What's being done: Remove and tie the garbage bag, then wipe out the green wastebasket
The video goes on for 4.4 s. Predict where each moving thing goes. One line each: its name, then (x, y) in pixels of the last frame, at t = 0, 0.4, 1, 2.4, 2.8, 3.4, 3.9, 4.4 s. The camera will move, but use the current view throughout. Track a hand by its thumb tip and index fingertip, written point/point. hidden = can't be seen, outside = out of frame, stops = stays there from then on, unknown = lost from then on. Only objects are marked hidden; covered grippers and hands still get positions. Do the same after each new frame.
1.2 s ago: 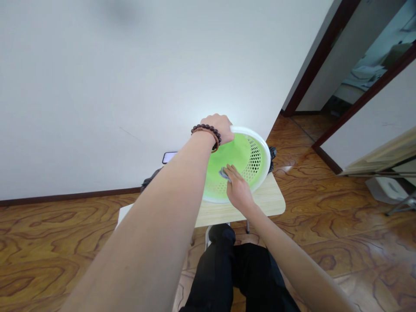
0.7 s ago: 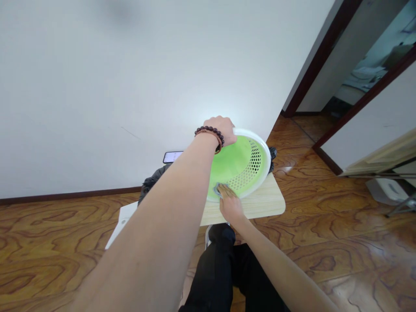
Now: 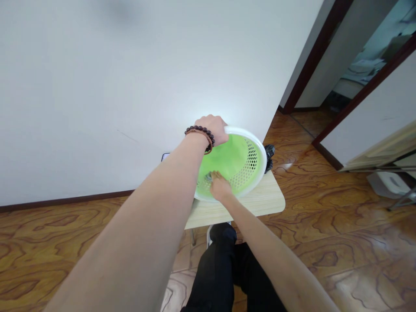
green wastebasket with white rim: (228, 163) (231, 164) (238, 168) (227, 163) stops
small gray wiping cloth: (209, 179) (214, 183) (234, 190) (220, 178) (221, 182) (222, 191) (216, 179) (223, 195)
left hand: (226, 141)/(226, 133) (236, 140)/(231, 133) (231, 134)/(229, 124) (216, 136)/(218, 131) (219, 136)/(219, 129) (221, 136)/(220, 130) stops
right hand: (215, 182)/(212, 171) (220, 192)/(215, 182) (242, 195)/(236, 186) (224, 185)/(220, 177) (226, 190)/(220, 181) (228, 200)/(221, 191) (224, 183)/(218, 178) (231, 201)/(221, 194)

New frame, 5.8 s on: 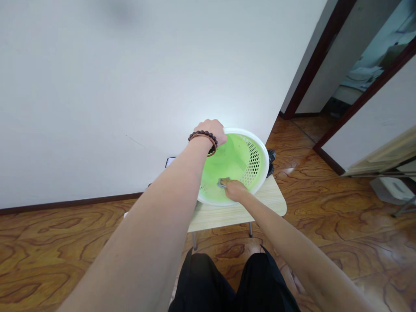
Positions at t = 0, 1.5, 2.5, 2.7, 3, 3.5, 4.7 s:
small gray wiping cloth: (222, 183) (231, 206) (227, 209) (224, 185) (220, 182) stops
right hand: (228, 189)/(221, 182) (241, 211)/(228, 203) (239, 217)/(226, 205) (233, 193)/(223, 182) (222, 189)/(220, 187) stops

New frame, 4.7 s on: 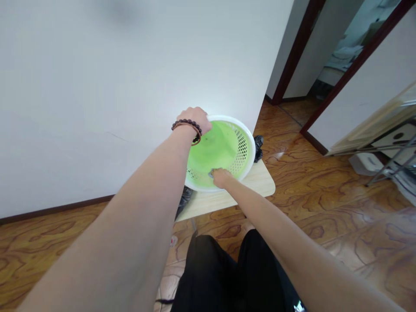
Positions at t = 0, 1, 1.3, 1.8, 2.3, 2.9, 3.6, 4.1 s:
small gray wiping cloth: (212, 173) (217, 184) (218, 169) (210, 178) (215, 169) (212, 183) (227, 181) (226, 177)
left hand: (209, 127)/(205, 118) (210, 127)/(206, 120) (209, 127)/(205, 120) (208, 127)/(205, 123) (209, 126)/(206, 122) (209, 127)/(205, 121) (207, 130)/(213, 107) (214, 129)/(215, 125)
right hand: (215, 179)/(214, 176) (224, 192)/(214, 185) (227, 174)/(217, 169) (216, 183)/(208, 177) (221, 170)/(214, 166) (219, 191)/(209, 183) (232, 188)/(225, 185) (233, 178)/(222, 177)

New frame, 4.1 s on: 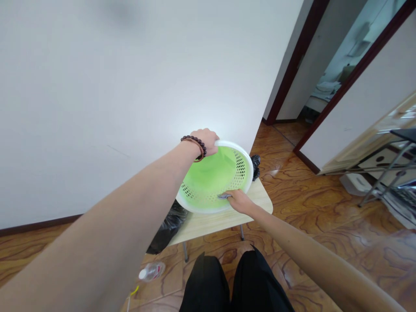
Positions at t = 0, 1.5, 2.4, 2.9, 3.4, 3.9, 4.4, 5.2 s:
small gray wiping cloth: (224, 196) (211, 186) (215, 178) (218, 204) (210, 180) (218, 200) (217, 177) (214, 184)
right hand: (231, 197)/(220, 195) (218, 188)/(210, 184) (221, 182)/(215, 181) (226, 212)/(217, 204) (219, 184)/(210, 178) (224, 209)/(214, 202) (223, 182)/(215, 178) (222, 189)/(213, 181)

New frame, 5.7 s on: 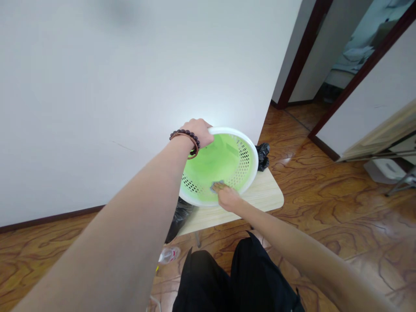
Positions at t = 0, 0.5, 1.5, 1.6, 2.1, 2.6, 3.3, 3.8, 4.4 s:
small gray wiping cloth: (216, 186) (219, 180) (219, 189) (217, 174) (211, 195) (214, 171) (215, 195) (234, 175) (222, 177)
left hand: (211, 140)/(213, 132) (211, 139)/(213, 132) (212, 140)/(213, 133) (212, 139)/(214, 133) (213, 140)/(213, 133) (212, 140)/(213, 134) (221, 134)/(211, 131) (210, 134)/(220, 118) (208, 137)/(215, 129)
right hand: (221, 195)/(213, 187) (229, 185)/(217, 176) (228, 193)/(216, 185) (224, 181)/(214, 173) (217, 204)/(206, 194) (220, 176)/(211, 170) (224, 202)/(213, 194) (241, 172)/(237, 175) (229, 181)/(223, 178)

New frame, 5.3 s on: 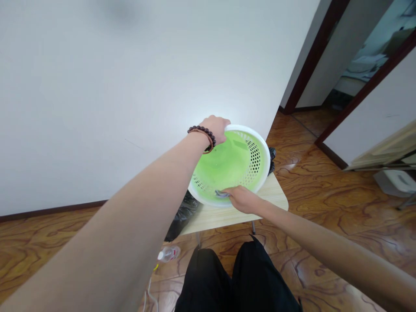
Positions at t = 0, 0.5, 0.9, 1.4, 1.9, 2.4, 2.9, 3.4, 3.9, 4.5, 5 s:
small gray wiping cloth: (215, 180) (208, 181) (220, 195) (219, 179) (228, 200) (210, 182) (225, 187) (217, 182) (226, 190) (225, 178) (235, 201)
left hand: (222, 139)/(226, 132) (224, 138)/(226, 133) (224, 137)/(224, 134) (224, 137)/(225, 134) (225, 137)/(226, 133) (224, 137)/(225, 133) (225, 137)/(225, 132) (232, 132)/(220, 135) (225, 136)/(224, 130) (223, 143)/(227, 137) (223, 143)/(229, 138)

